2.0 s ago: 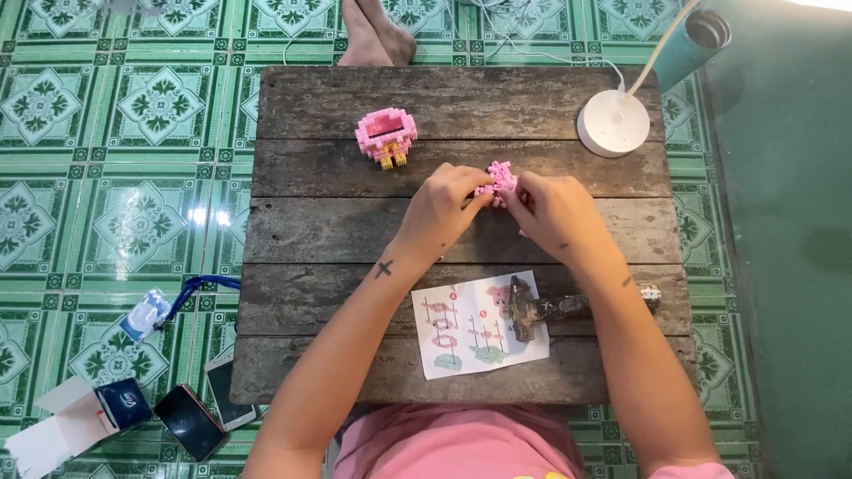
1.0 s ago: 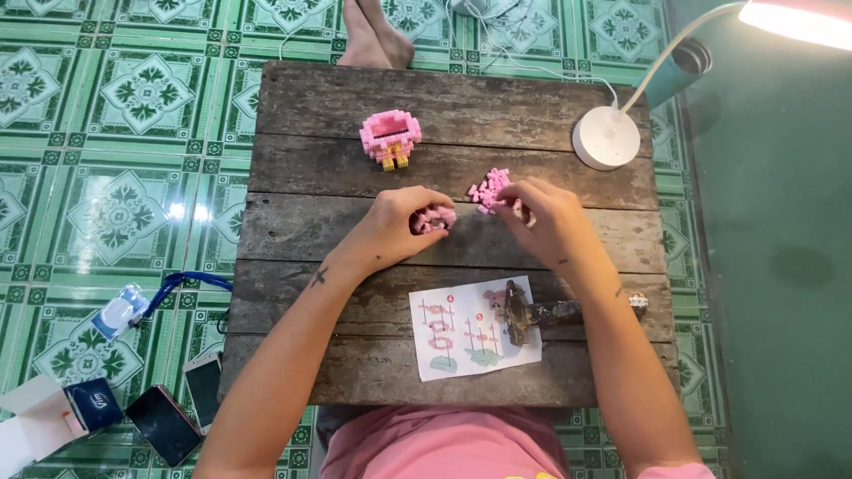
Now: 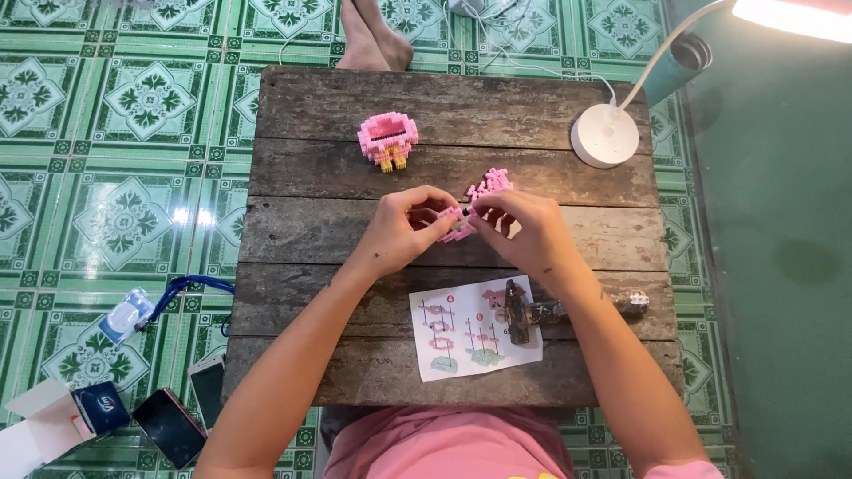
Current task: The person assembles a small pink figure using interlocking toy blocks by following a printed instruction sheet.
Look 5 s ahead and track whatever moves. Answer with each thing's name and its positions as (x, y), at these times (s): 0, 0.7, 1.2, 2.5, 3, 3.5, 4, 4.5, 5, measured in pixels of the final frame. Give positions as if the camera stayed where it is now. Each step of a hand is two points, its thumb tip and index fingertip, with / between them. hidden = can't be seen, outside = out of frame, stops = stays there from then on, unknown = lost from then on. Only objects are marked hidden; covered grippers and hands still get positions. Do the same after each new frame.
left hand: (456, 218)/(461, 205) (456, 222)/(463, 212) (453, 225)/(463, 214) (459, 230)/(455, 224) stops
right hand: (477, 218)/(473, 210) (470, 223)/(469, 210) (468, 225)/(463, 218) (471, 224)/(465, 213) (468, 222)/(467, 210) (470, 223)/(469, 215) (487, 344)/(486, 339) (497, 440)/(494, 412) (450, 420)/(444, 418)

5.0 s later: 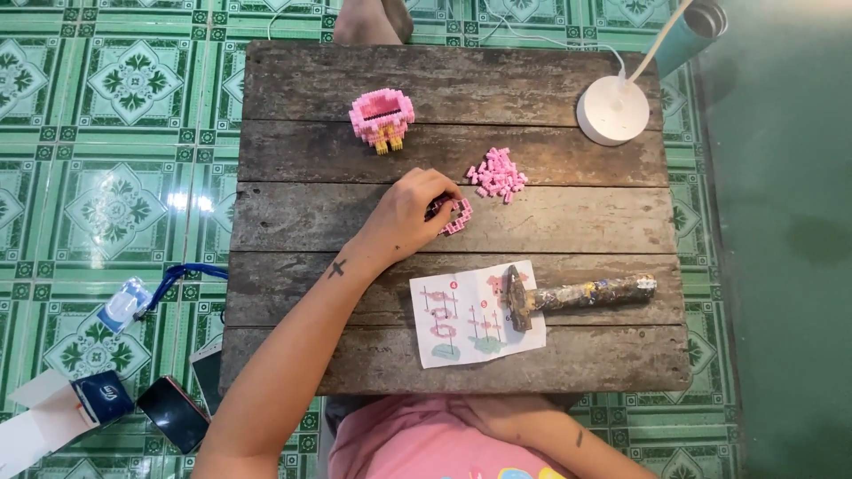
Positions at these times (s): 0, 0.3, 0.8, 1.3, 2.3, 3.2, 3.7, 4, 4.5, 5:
small pink block ring: (454, 216) (452, 216) (451, 215) (447, 215) (459, 197) (455, 179) (455, 184) (451, 188) (459, 195) (464, 197)
left hand: (452, 203)/(458, 202) (444, 196)/(455, 190) (442, 210)/(446, 193) (441, 229)/(442, 194) (447, 204)/(458, 178) (453, 193)/(450, 189) (462, 198)/(455, 182) (454, 184)/(458, 179) (459, 185)/(467, 185) (462, 194)/(471, 187)
right hand: (453, 406)/(447, 402) (503, 432)/(487, 404) (506, 428)/(495, 405) (511, 449)/(505, 435) (482, 206)/(477, 195) (472, 216)/(464, 214) (470, 187)/(472, 177) (465, 197)/(466, 186) (470, 191)/(466, 178) (477, 186)/(473, 180)

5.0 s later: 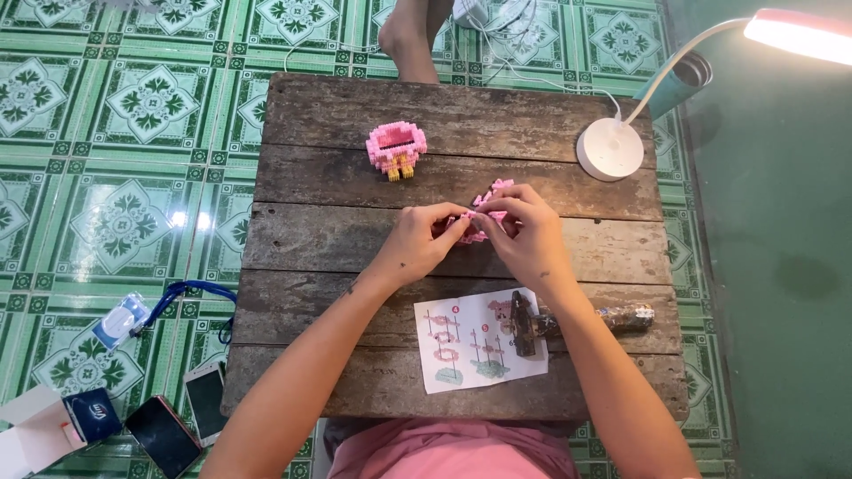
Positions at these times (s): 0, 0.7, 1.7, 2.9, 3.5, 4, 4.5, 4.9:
small pink block ring: (470, 226) (470, 224) (475, 236) hidden (458, 250) stops
right hand: (482, 216)/(479, 210) (491, 217)/(496, 207) (476, 219)/(475, 208) (469, 233)/(465, 229) (583, 218)/(581, 206) (609, 226)/(592, 203) (598, 218)/(586, 211) (486, 228)/(478, 217)

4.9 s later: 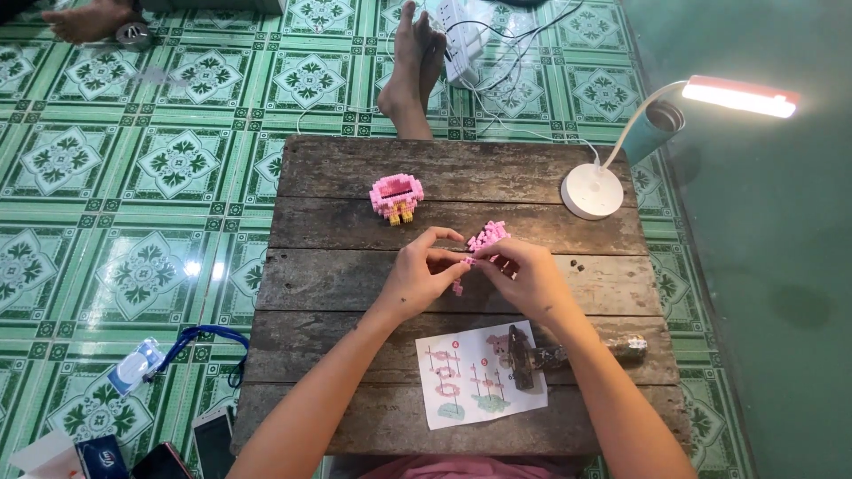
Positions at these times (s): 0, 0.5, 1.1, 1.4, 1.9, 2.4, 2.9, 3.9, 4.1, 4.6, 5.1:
right hand: (482, 265)/(474, 255) (490, 251)/(481, 234) (482, 262)/(476, 252) (480, 258)/(475, 249) (486, 252)/(479, 241) (479, 261)/(473, 251) (479, 259)/(471, 249) (473, 263)/(472, 252) (475, 265)/(471, 257) (479, 259)/(473, 250) (493, 273)/(491, 262)

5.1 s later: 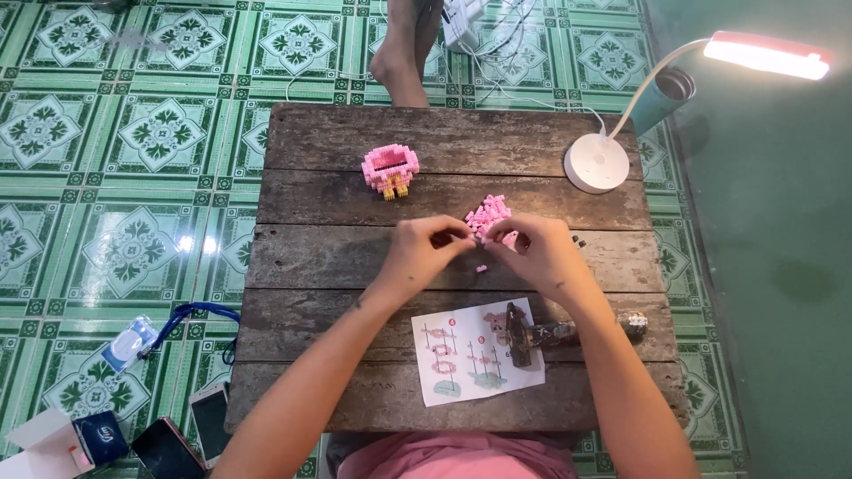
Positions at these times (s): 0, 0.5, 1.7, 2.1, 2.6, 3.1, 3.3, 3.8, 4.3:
pink and yellow block figure: (390, 172) (390, 172) (394, 175) (398, 186) (399, 188) (383, 182) (365, 178) stops
pink block head section with black stripe: hidden hidden hidden hidden (399, 173) (452, 166) (481, 218) (473, 224) (472, 223)
left hand: (467, 246)/(469, 234) (481, 263)/(480, 257) (391, 188)/(376, 151) (396, 198)/(390, 160) (403, 194)/(393, 160) (384, 190)/(370, 157) (366, 186)/(346, 142) (469, 234)/(453, 220) (476, 243)/(472, 222)
right hand: (491, 250)/(490, 239) (541, 264)/(542, 250) (503, 229)/(512, 216) (422, 202)/(391, 151) (422, 186)/(404, 176) (452, 188)/(439, 150) (488, 229)/(469, 210) (473, 250)/(476, 223) (470, 253)/(472, 228)

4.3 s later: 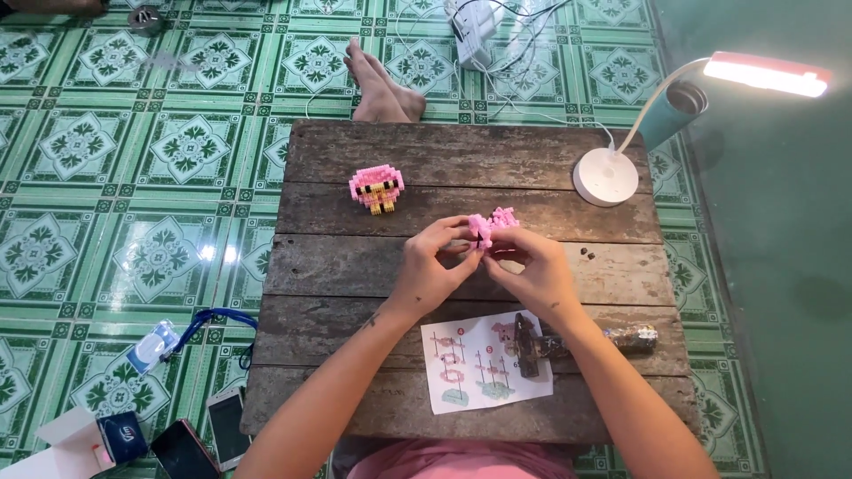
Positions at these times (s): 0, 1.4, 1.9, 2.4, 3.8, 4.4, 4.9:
pink block head section with black stripe: (481, 233) (479, 241) (464, 234) (462, 234) (478, 243) (495, 227) (501, 233)
left hand: (485, 252)/(481, 231) (491, 262)/(480, 250) (476, 258)/(464, 245) (468, 253)/(446, 198) (484, 265)/(487, 211) (486, 259)/(480, 247) (487, 260)/(481, 247)
right hand: (479, 262)/(481, 237) (485, 266)/(484, 246) (502, 251)/(499, 235) (500, 251)/(498, 247) (482, 265)/(488, 256) (485, 250)/(489, 247) (486, 254)/(489, 247)

